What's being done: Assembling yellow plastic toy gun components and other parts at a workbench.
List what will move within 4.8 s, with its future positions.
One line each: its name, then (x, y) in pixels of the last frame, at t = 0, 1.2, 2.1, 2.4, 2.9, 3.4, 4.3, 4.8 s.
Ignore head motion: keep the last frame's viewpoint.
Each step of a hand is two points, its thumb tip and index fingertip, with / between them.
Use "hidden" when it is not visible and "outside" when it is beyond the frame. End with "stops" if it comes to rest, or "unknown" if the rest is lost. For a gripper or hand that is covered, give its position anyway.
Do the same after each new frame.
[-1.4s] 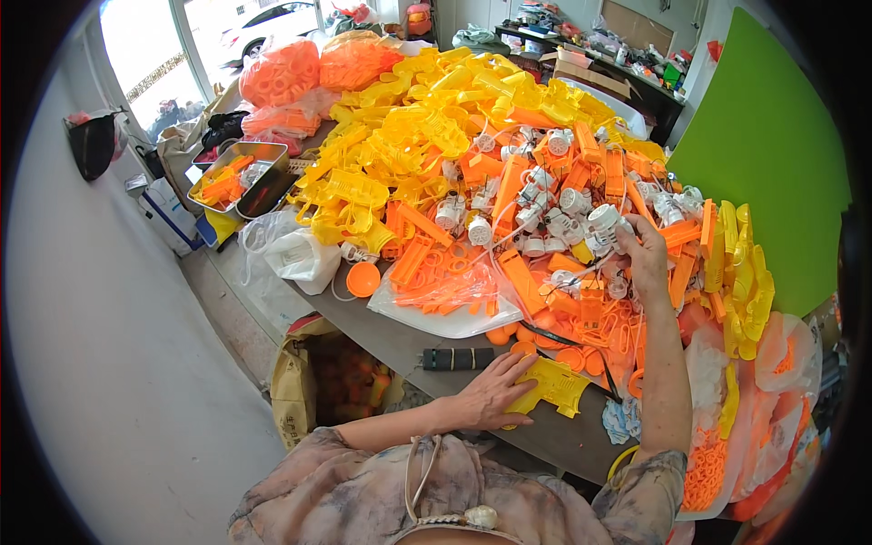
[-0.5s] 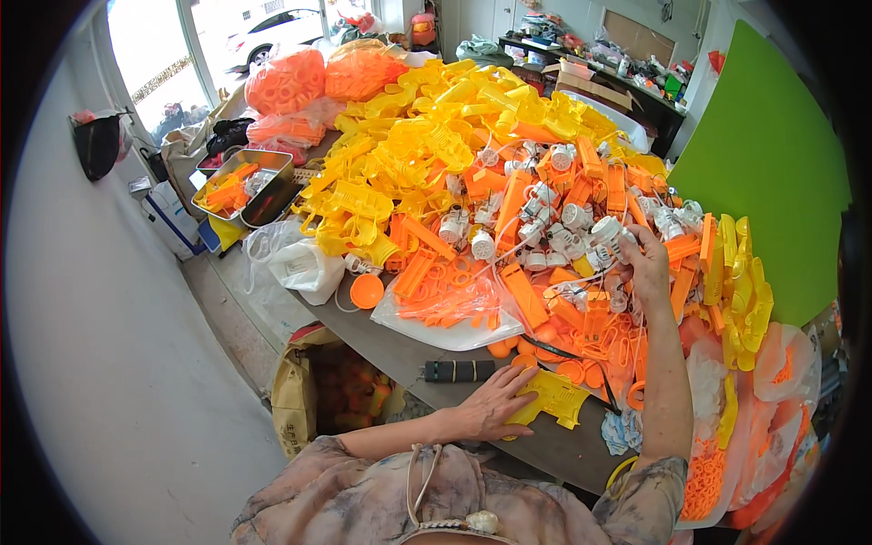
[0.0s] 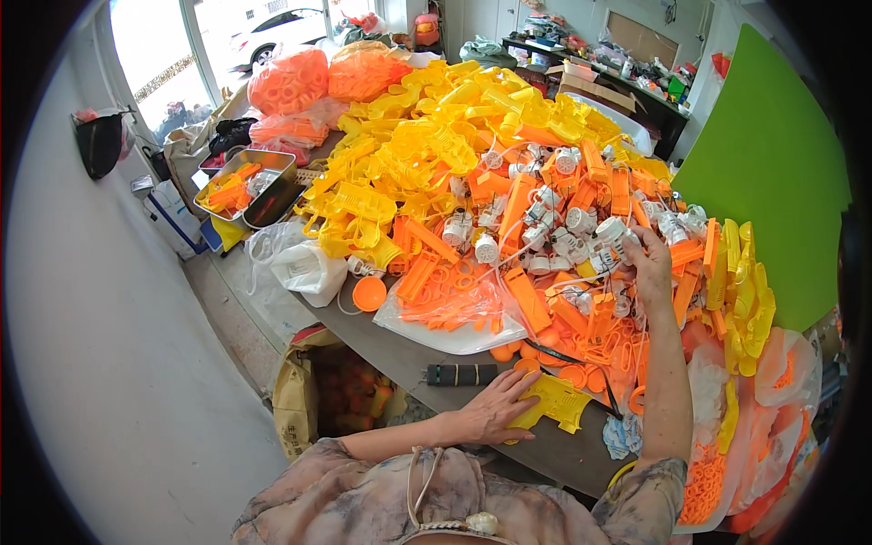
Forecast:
white motor unit with clear tube: (610, 241) (616, 249) (618, 246) (614, 250) (613, 253) (625, 234) (629, 191) (602, 204)
right hand: (625, 236)/(623, 229) (630, 245)/(628, 248) (630, 243)/(627, 242) (626, 248)/(625, 248) (629, 252)/(628, 255) (638, 237)/(633, 231) (644, 197)/(638, 183) (622, 237)/(626, 221)

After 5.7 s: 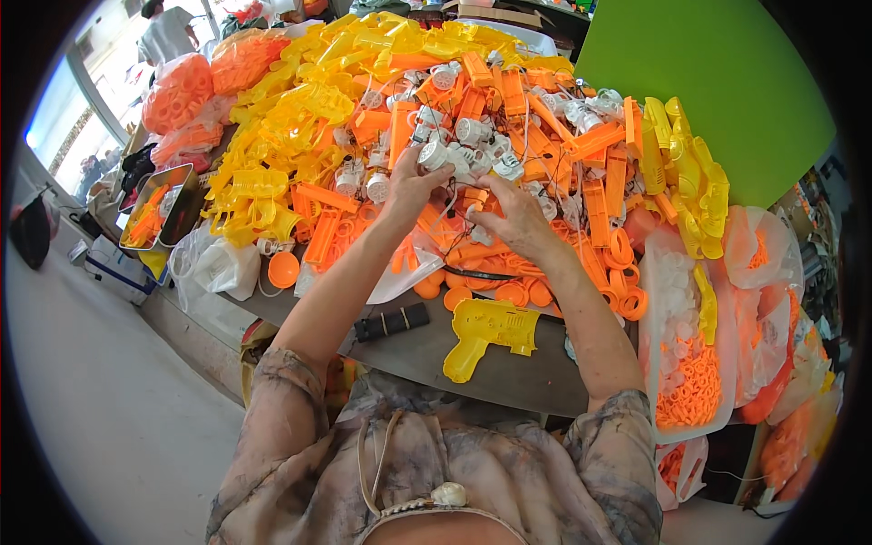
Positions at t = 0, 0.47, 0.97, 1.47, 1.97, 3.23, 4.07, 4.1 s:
white motor unit with clear tube: (441, 157) (422, 169) (412, 173) (424, 175) (441, 169) (496, 121) (542, 81) (542, 77)
left hand: (453, 168)/(440, 154) (431, 179)/(419, 165) (422, 182)/(412, 172) (432, 184)/(424, 178) (449, 176)/(442, 169) (513, 140)/(483, 126) (551, 103)/(536, 101) (551, 103)/(535, 99)
right hand: (470, 218)/(477, 182) (465, 211)/(458, 180) (468, 203)/(466, 175) (464, 224)/(476, 225) (482, 217)/(492, 220) (517, 165)/(524, 142) (594, 122)/(574, 124) (596, 125)/(574, 129)

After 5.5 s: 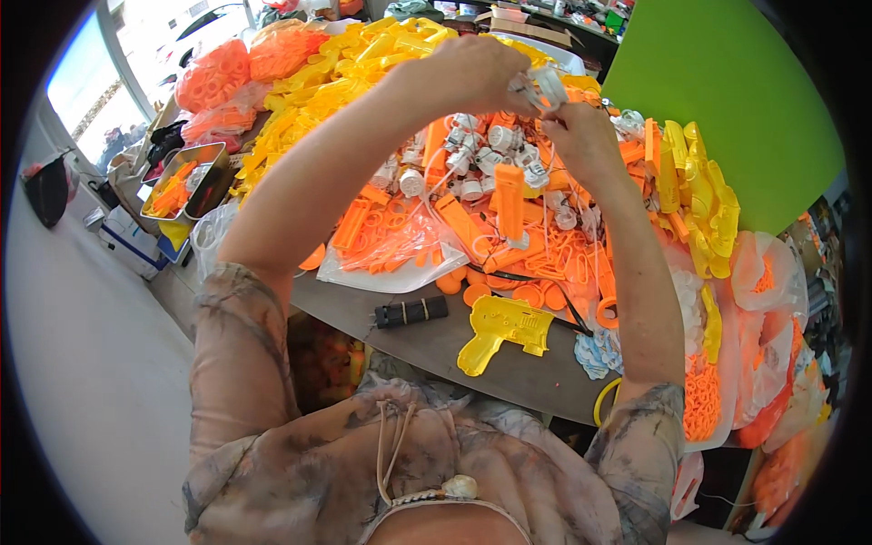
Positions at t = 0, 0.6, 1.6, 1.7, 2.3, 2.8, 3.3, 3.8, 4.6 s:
white motor unit with clear tube: (541, 89) (519, 72) (486, 85) (494, 88) (549, 88) (571, 183) (519, 298) (519, 295) (540, 306)
orange rectangular battery box: (510, 202) (496, 199) (471, 160) (474, 164) (510, 196) (534, 233) (536, 245) stops
left hand: (530, 119)/(512, 80) (519, 101)/(496, 85) (501, 96)/(486, 102) (508, 103)/(491, 103) (561, 111)/(525, 97) (564, 210)/(541, 184) (517, 320)/(505, 299) (519, 315)/(503, 301) (535, 326)/(526, 300)
right hand: (544, 127)/(550, 123) (531, 119)/(529, 123) (507, 142)/(502, 145) (505, 147)/(504, 151) (540, 149)/(548, 158) (565, 224)/(563, 236) (522, 334)/(523, 340) (523, 330)/(529, 337) (526, 340)/(538, 323)

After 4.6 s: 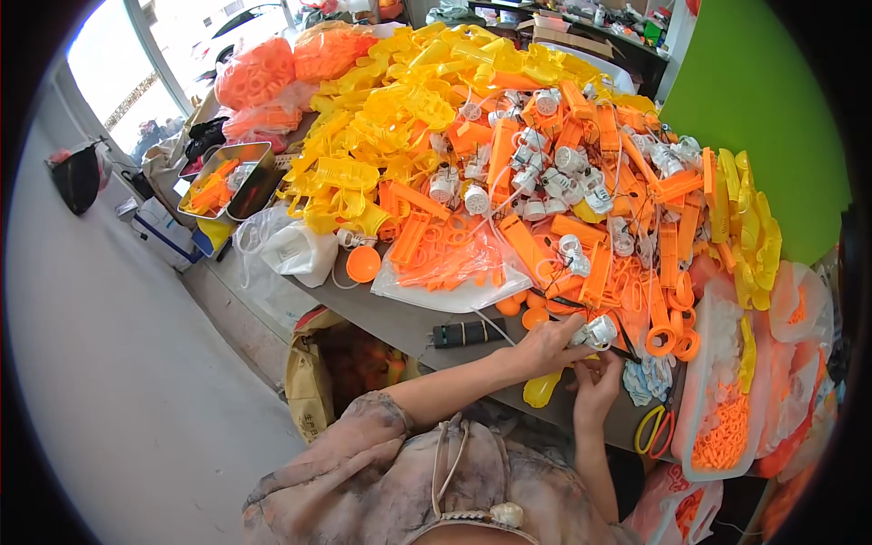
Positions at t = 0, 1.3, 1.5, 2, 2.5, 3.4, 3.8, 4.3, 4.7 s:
yellow toy gun shell half: (550, 377) (550, 377) (550, 377) (550, 377) (550, 377) (550, 377) (550, 377) (568, 349) (568, 349)
orange rectangular battery box: (597, 277) (597, 277) (597, 277) (597, 277) (577, 295) (536, 330) (545, 337) (538, 338) (526, 352)
left hand: (588, 352)/(582, 326) (588, 358)/(589, 326) (587, 352)/(585, 306) (563, 421)/(578, 392) (584, 296)/(608, 293) (542, 346)/(548, 308) (553, 348)/(557, 328) (552, 337)/(546, 319) (556, 334)/(547, 323)
right hand: (577, 365)/(589, 349) (610, 351)/(623, 331) (600, 339)/(612, 319) (607, 331)/(614, 313) (610, 342)/(613, 321) (602, 342)/(609, 327) (596, 345)/(604, 332) stops

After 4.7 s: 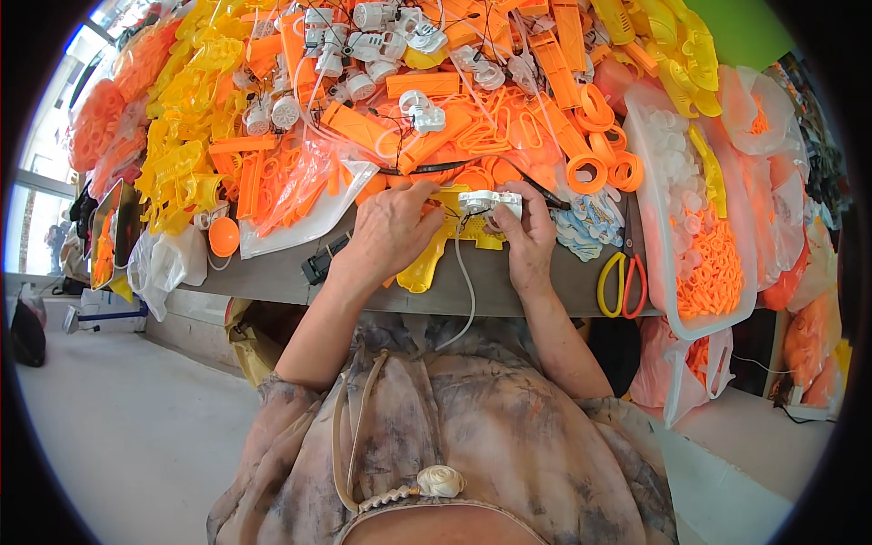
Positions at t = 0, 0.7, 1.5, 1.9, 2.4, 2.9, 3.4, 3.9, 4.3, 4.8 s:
yellow toy gun shell half: (446, 228) (462, 239) stops
orange rectangular battery box: (406, 248) (430, 254) (429, 250) (431, 250) (431, 253) (432, 257) (419, 255) (420, 267) (420, 276) (421, 287)
left hand: (439, 212)/(426, 202) (440, 219)/(439, 204) (436, 213)/(436, 197) (437, 215)/(435, 198) (436, 215)/(435, 198) (438, 226)/(441, 209) (456, 227)/(444, 212) (468, 240)/(460, 234) (465, 247)/(466, 237) (463, 236)/(480, 214)
right hand: (500, 206)/(504, 187) (499, 209)/(501, 192) (494, 208)/(501, 195) (493, 210)/(501, 195) (492, 213)/(498, 195) (495, 210)/(504, 197) (481, 204)/(482, 190) (481, 216)/(486, 195) (483, 215)/(488, 194) (473, 219)/(483, 188)

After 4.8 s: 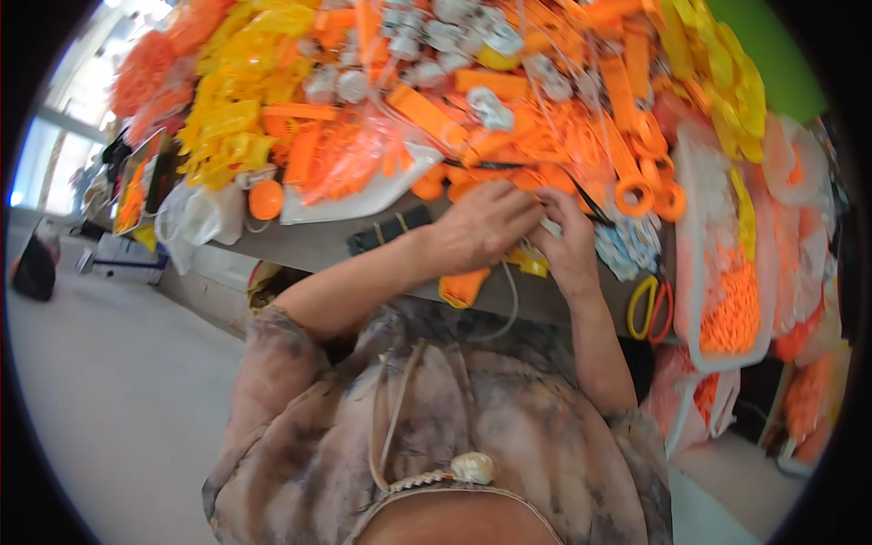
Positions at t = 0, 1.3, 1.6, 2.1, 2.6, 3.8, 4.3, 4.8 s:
white motor unit with clear tube: (545, 222) (492, 198) (491, 186) (491, 176) (493, 180) (526, 216) stops
yellow toy gun shell half: (512, 259) (515, 221) (510, 206) (502, 201) (498, 207) (486, 225) stops
orange rectangular battery box: (466, 281) (444, 253) (457, 247) (456, 244) (451, 245) (471, 248) stops
scissors with yellow and red handles: (651, 300) (651, 300) (651, 300) (651, 300) (651, 300) (651, 300) (655, 300) (601, 373)
left hand: (514, 237)/(536, 219) (487, 220)/(495, 176) (483, 210)/(493, 169) (481, 206)/(487, 161) (478, 207)/(486, 167) (469, 343)/(474, 320) (506, 344)/(520, 330) (501, 347)/(516, 327)
right hand: (526, 223)/(538, 194) (510, 253)/(531, 178) (508, 237)/(529, 164) (504, 225)/(525, 158) (493, 230)/(524, 165) (613, 323)/(625, 308) (654, 312)/(670, 293) (585, 375)/(612, 338)

